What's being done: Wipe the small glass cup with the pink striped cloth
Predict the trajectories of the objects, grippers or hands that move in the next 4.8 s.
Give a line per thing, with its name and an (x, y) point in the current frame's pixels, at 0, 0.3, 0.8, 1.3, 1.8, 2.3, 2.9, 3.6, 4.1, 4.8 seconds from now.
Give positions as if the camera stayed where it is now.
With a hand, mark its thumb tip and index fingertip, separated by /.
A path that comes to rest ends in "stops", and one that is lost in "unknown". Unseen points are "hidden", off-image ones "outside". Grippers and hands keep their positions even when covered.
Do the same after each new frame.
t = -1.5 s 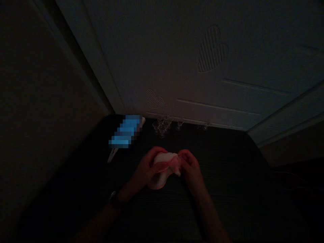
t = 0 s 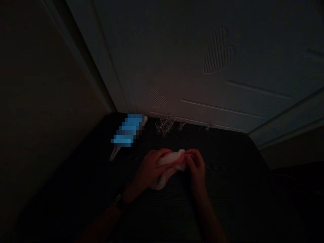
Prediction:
pink striped cloth: (167, 167) (167, 167) (167, 167) (164, 167) (163, 166) (161, 164) (163, 165) (163, 167) (162, 166) (160, 166)
small glass cup: (184, 156) (188, 154) (181, 158) (177, 155) (174, 158) (171, 157) (175, 154) (174, 152) (173, 156) (169, 157)
left hand: (173, 165)/(172, 154) (170, 163)/(172, 152) (167, 158)/(169, 156) (162, 154)/(164, 146) (163, 155)/(163, 146) (162, 152)/(162, 143) (162, 152)/(163, 144) (163, 154)/(166, 145) (163, 153)/(165, 144) (163, 153)/(163, 143)
right hand: (187, 156)/(187, 154) (193, 154)/(192, 153) (186, 157)/(187, 153) (183, 158)/(182, 157) (182, 160)/(181, 155) (174, 164)/(174, 159) (178, 160)/(178, 159) (179, 160)/(178, 159) (178, 160)/(178, 159) (170, 166)/(168, 164)

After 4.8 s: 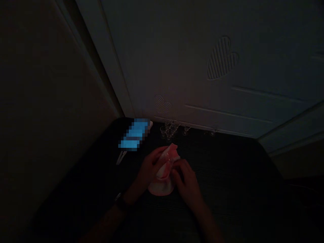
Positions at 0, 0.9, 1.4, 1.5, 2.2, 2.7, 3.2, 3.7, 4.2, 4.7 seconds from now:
small glass cup: (172, 163) (176, 165) (177, 163) (175, 166) (175, 166) (176, 164) (177, 164) (176, 164) (177, 165) (180, 165)
left hand: (167, 159)/(167, 149) (168, 160)/(173, 158) (167, 159)/(172, 158) (166, 159)/(171, 158) (166, 159)/(171, 157) (167, 159)/(172, 158) (172, 167)/(174, 156) (171, 164)/(170, 156) (171, 166)/(170, 156) (169, 162)/(169, 154)
right hand: (173, 172)/(171, 170) (177, 169)/(172, 166) (177, 170)/(173, 169) (175, 171)/(171, 169) (174, 172)/(176, 173) (178, 168)/(175, 169) (180, 167)/(177, 175) (175, 171)/(179, 162) (174, 172)/(179, 167) (178, 168)/(178, 166)

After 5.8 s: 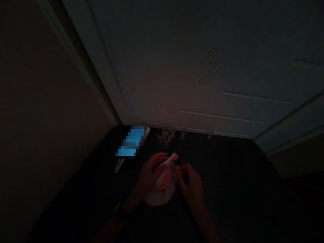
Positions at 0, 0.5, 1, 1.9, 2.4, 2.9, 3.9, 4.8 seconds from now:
left hand: (166, 164)/(166, 155) (164, 163)/(164, 155) (165, 164)/(164, 157) (168, 169)/(169, 158) (167, 173)/(170, 159) (168, 173)/(169, 158) (168, 169)/(168, 161) (168, 169)/(167, 157)
right hand: (179, 171)/(179, 175) (178, 172)/(179, 174) (178, 173)/(179, 175) (179, 172)/(180, 175) (180, 174)/(179, 176) (178, 171)/(178, 175) (177, 171)/(178, 164) (171, 177)/(173, 172)

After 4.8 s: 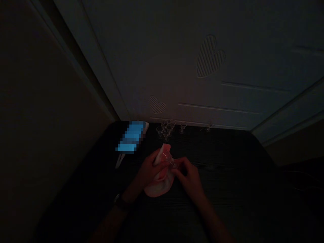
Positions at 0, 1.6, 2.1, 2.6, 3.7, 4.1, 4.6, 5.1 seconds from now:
small glass cup: (171, 162) (178, 159) (176, 161) (175, 163) (179, 160) (179, 161) (177, 162) (176, 163)
left hand: (169, 162)/(167, 151) (166, 156)/(169, 151) (165, 154)/(168, 150) (162, 154)/(167, 151) (163, 156)/(167, 153) (164, 156)/(167, 152) (167, 158)/(169, 152) (170, 161)/(174, 151)
right hand: (172, 169)/(174, 165) (181, 163)/(187, 157) (181, 163)/(184, 158) (177, 164)/(178, 162) (180, 164)/(183, 158) (180, 165)/(181, 159) (177, 167)/(177, 163) (180, 161)/(173, 165)

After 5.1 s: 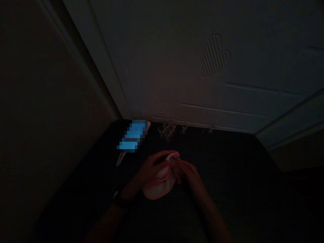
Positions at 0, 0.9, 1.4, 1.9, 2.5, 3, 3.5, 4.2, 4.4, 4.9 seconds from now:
small glass cup: (176, 163) (172, 161) (175, 164) (192, 158) (217, 143) (216, 131) (217, 129) stops
left hand: (170, 162)/(175, 152) (168, 161)/(171, 158) (171, 165)/(177, 162) (168, 160)/(172, 148) (163, 156)/(165, 145) (163, 155)/(165, 145) (162, 154)/(163, 149) (163, 153)/(164, 151) stops
right hand: (180, 162)/(173, 166) (177, 165)/(175, 158) (175, 169)/(178, 156) (193, 156)/(194, 152) (217, 141)/(219, 138) (219, 131)/(219, 129) (217, 131)/(217, 128) (226, 135)/(225, 129) (196, 131)/(198, 125) (185, 131)/(184, 130)

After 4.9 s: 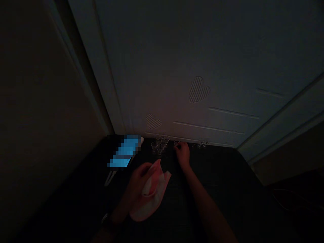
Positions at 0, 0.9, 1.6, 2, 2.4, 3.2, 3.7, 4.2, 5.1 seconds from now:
pink striped cloth: (151, 191) (150, 193) (168, 208) (169, 191) (171, 193) (172, 191) (171, 194) (171, 198) (170, 198)
small glass cup: (177, 144) (163, 181) (174, 172) (184, 163) (172, 175) (171, 171) (172, 175) (172, 172) (171, 176)
left hand: (156, 167)/(157, 170) (156, 170)/(158, 164) (165, 187)/(167, 172) (156, 172)/(155, 169) (159, 178)/(159, 168) (159, 173)/(164, 173) (162, 180)/(164, 172) (164, 182)/(165, 173) (166, 182)/(166, 172)
right hand: (177, 147)/(177, 146) (162, 188)/(162, 185) (174, 180)/(173, 177) (183, 168)/(181, 169) (173, 177)/(172, 178) (172, 173)/(174, 169) (173, 179)/(170, 175) (170, 179)/(169, 166) (167, 182)/(167, 179)

